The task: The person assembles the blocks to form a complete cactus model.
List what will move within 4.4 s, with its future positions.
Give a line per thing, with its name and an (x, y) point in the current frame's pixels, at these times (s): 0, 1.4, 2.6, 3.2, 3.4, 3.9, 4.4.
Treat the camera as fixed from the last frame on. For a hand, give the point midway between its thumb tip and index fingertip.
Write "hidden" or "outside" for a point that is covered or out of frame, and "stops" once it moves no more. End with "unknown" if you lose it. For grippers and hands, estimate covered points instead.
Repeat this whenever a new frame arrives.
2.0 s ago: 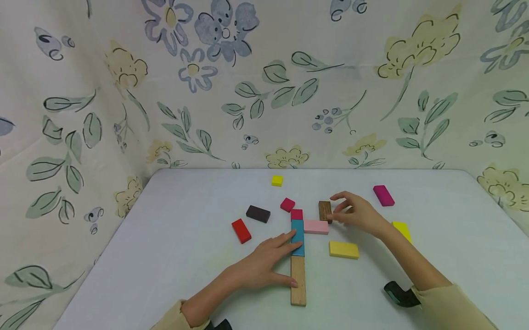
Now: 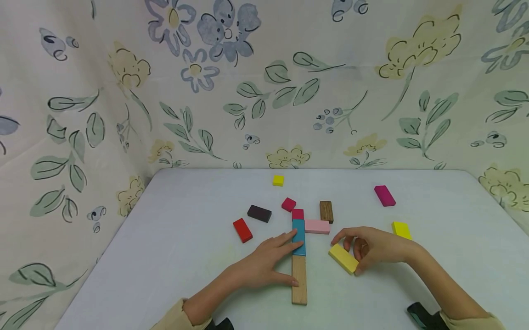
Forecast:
pale yellow rectangular block: (344, 258) (344, 243) (334, 205) (330, 194) (330, 192) (327, 189) (328, 187)
right hand: (342, 260) (345, 247) (334, 207) (329, 196) (329, 194) (327, 189) (328, 187)

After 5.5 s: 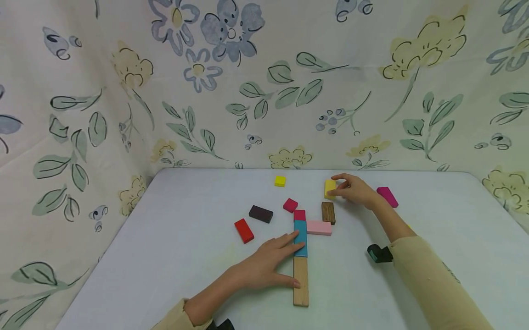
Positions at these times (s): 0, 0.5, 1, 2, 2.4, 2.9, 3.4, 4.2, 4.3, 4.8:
right hand: (330, 187) (329, 188) (327, 190) (326, 191) (328, 190) (328, 183) (314, 191) (297, 212) stops

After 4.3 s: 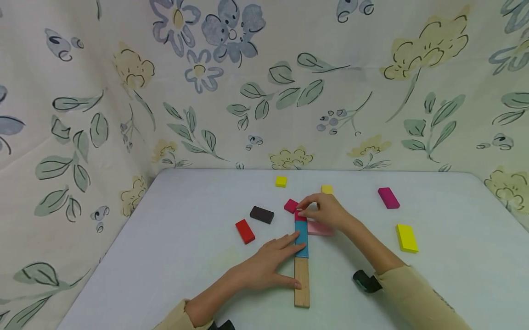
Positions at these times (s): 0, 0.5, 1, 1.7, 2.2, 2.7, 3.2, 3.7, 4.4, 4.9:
right hand: (298, 213) (298, 214) (299, 214) (311, 210) (331, 209) (362, 207) (387, 213) (401, 225) (409, 237) (410, 238)

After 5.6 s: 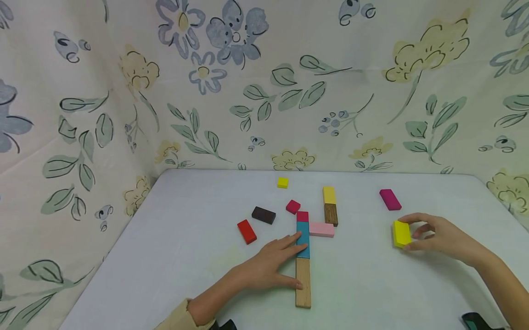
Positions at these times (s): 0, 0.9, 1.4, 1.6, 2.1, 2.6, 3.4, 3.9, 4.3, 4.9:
bright yellow rectangular block: (402, 234) (376, 217) (355, 212) (346, 210) (327, 204) (315, 200) (307, 199) (306, 199) (305, 200) (302, 201)
right hand: (405, 235) (375, 220) (354, 214) (345, 211) (327, 205) (315, 202) (307, 199) (305, 198) (303, 199) (300, 200)

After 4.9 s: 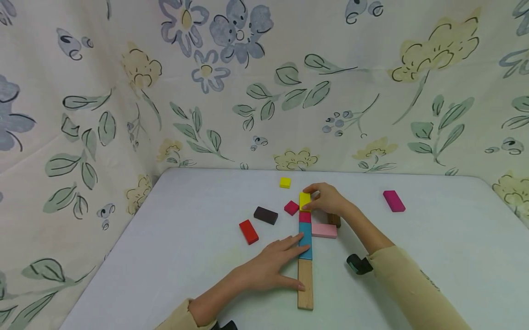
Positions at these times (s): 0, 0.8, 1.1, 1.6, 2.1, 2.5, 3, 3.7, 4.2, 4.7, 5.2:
right hand: (302, 200) (302, 202) (302, 202) (303, 202) (311, 197) (333, 189) (363, 183) (394, 191) (392, 200) stops

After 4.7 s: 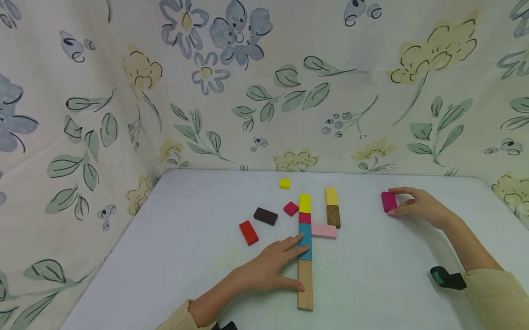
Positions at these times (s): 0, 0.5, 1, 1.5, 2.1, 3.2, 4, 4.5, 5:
long magenta block: (389, 202) (389, 201) (387, 198) (378, 192) (356, 188) (320, 187) (312, 182) stops
right hand: (392, 202) (391, 200) (389, 197) (379, 193) (356, 188) (320, 188) (310, 182) stops

